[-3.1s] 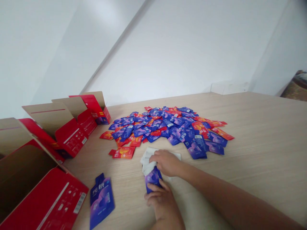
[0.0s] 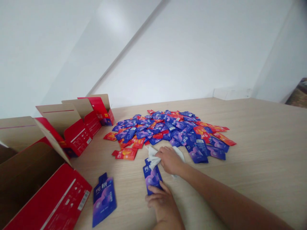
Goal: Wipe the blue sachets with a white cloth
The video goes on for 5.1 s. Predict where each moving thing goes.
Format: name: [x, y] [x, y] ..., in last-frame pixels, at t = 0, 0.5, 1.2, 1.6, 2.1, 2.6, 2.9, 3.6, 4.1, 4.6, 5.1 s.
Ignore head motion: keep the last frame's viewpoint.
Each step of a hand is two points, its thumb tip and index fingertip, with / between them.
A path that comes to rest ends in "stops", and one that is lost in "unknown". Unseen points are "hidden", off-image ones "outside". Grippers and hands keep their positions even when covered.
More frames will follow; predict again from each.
white cloth: [155, 157] [147, 172] [147, 172] [154, 155] [155, 158] [149, 168] [156, 152] [155, 150] [155, 157] [150, 165] [146, 171]
blue sachet: [153, 178] [154, 182] [152, 181] [150, 176] [150, 176] [151, 180] [150, 175] [150, 175] [150, 176] [151, 180] [151, 185]
right hand: [162, 161]/[156, 158] [155, 177]/[149, 174] [156, 175]/[148, 173] [162, 163]/[153, 159] [162, 162]/[155, 160] [157, 172]/[150, 169] [163, 159]/[155, 154] [162, 159]/[155, 153] [162, 160]/[155, 156] [157, 169]/[149, 166] [156, 172]/[149, 169]

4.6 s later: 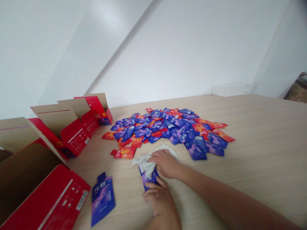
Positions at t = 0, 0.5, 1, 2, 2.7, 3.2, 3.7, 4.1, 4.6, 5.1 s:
white cloth: [149, 164] [145, 170] [154, 148] [144, 172] [144, 175] [141, 188] [151, 154] [149, 164] [143, 181] [152, 152]
blue sachet: [150, 178] [150, 182] [149, 174] [150, 181] [151, 180] [143, 169] [148, 176] [149, 178] [143, 168] [148, 175]
left hand: [156, 190]/[154, 179] [156, 190]/[153, 184] [156, 189]/[154, 179] [155, 191]/[152, 184] [154, 191]/[151, 185] [155, 192]/[151, 191] [155, 190]/[152, 180] [155, 190]/[153, 180] [155, 191]/[152, 188] [155, 189]/[153, 179]
right hand: [156, 166]/[148, 164] [155, 170]/[147, 167] [162, 155]/[155, 148] [153, 172]/[146, 171] [153, 172]/[145, 170] [150, 179]/[141, 179] [161, 157]/[152, 151] [155, 165]/[148, 163] [152, 177]/[143, 176] [160, 156]/[152, 149]

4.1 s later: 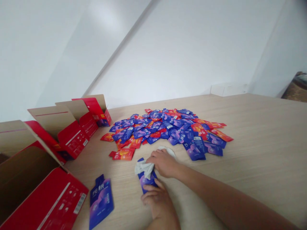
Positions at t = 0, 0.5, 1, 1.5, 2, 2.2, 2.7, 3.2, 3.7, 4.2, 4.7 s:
white cloth: [147, 165] [142, 182] [151, 153] [151, 159] [144, 174] [151, 159] [149, 161] [142, 176] [148, 162] [152, 156] [146, 168]
blue sachet: [148, 179] [142, 169] [147, 176] [147, 177] [149, 183] [146, 177] [146, 179] [149, 182] [147, 179] [146, 177] [148, 181]
left hand: [154, 191]/[151, 181] [154, 193]/[151, 189] [154, 190]/[152, 180] [154, 191]/[152, 181] [153, 192]/[150, 186] [154, 191]/[152, 181] [154, 191]/[151, 181] [154, 193]/[152, 189] [154, 191]/[150, 182] [153, 191]/[151, 180] [153, 191]/[151, 183]
right hand: [154, 166]/[147, 164] [150, 178]/[142, 177] [159, 157]/[151, 150] [159, 159]/[153, 157] [152, 174]/[147, 174] [158, 161]/[152, 158] [157, 165]/[151, 164] [151, 177]/[144, 176] [155, 166]/[147, 161] [159, 159]/[152, 155] [153, 172]/[147, 170]

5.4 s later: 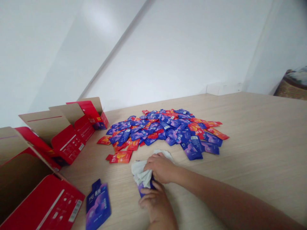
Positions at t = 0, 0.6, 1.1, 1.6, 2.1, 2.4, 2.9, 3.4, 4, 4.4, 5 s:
white cloth: [143, 171] [140, 178] [142, 177] [149, 158] [145, 167] [146, 164] [148, 160] [140, 178] [136, 187] [147, 161] [147, 164]
left hand: [152, 194]/[150, 186] [152, 195]/[150, 192] [152, 195]/[149, 191] [152, 194]/[149, 183] stops
right hand: [153, 174]/[146, 172] [150, 182]/[142, 180] [150, 177]/[142, 175] [157, 161]/[150, 158] [154, 171]/[147, 171] [154, 167]/[146, 164] [157, 166]/[150, 164] [150, 183]/[143, 180] [148, 185]/[140, 185] [156, 165]/[148, 161] [155, 169]/[149, 166]

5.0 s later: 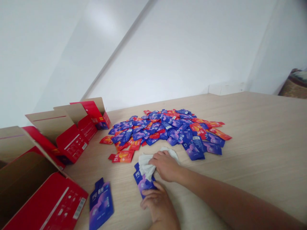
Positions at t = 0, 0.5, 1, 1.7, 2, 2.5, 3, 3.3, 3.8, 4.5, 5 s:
white cloth: [149, 164] [142, 177] [144, 173] [143, 175] [150, 160] [141, 177] [141, 178] [146, 167] [142, 174] [148, 164] [141, 179]
left hand: [155, 195]/[150, 184] [154, 195]/[153, 191] [154, 195]/[152, 189] [154, 195]/[151, 189] [154, 194]/[151, 185] [154, 195]/[150, 192] [153, 195]/[149, 191] [154, 193]/[150, 185] [153, 195]/[151, 191] [153, 195]/[151, 185] [153, 195]/[152, 191]
right hand: [156, 169]/[150, 166] [152, 181]/[145, 180] [153, 173]/[144, 170] [152, 174]/[143, 171] [158, 165]/[151, 164] [151, 181]/[144, 179] [152, 175]/[144, 173] [155, 170]/[148, 168] [153, 178]/[146, 177] [156, 169]/[150, 166] [152, 182]/[144, 180]

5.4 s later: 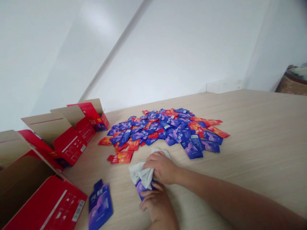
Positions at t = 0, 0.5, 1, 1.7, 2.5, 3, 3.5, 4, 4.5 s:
white cloth: [143, 172] [147, 165] [141, 177] [144, 171] [148, 161] [146, 167] [140, 180] [137, 192] [148, 159]
blue sachet: [143, 186] [143, 183] [145, 188] [143, 185] [143, 182] [143, 185] [145, 190] [138, 172] [144, 182]
left hand: [153, 195]/[151, 187] [153, 194]/[150, 184] [153, 195]/[151, 190] [154, 194]/[150, 187] [154, 194]/[150, 185] [154, 194]/[149, 184] [153, 197]/[150, 195] [154, 198]/[152, 199] [153, 194]/[150, 185]
right hand: [152, 173]/[144, 171] [155, 168]/[149, 165] [151, 180]/[145, 178] [154, 173]/[147, 172] [156, 164]/[149, 161] [155, 171]/[148, 169] [150, 182]/[143, 181] [148, 185]/[139, 185] [157, 161]/[150, 157]

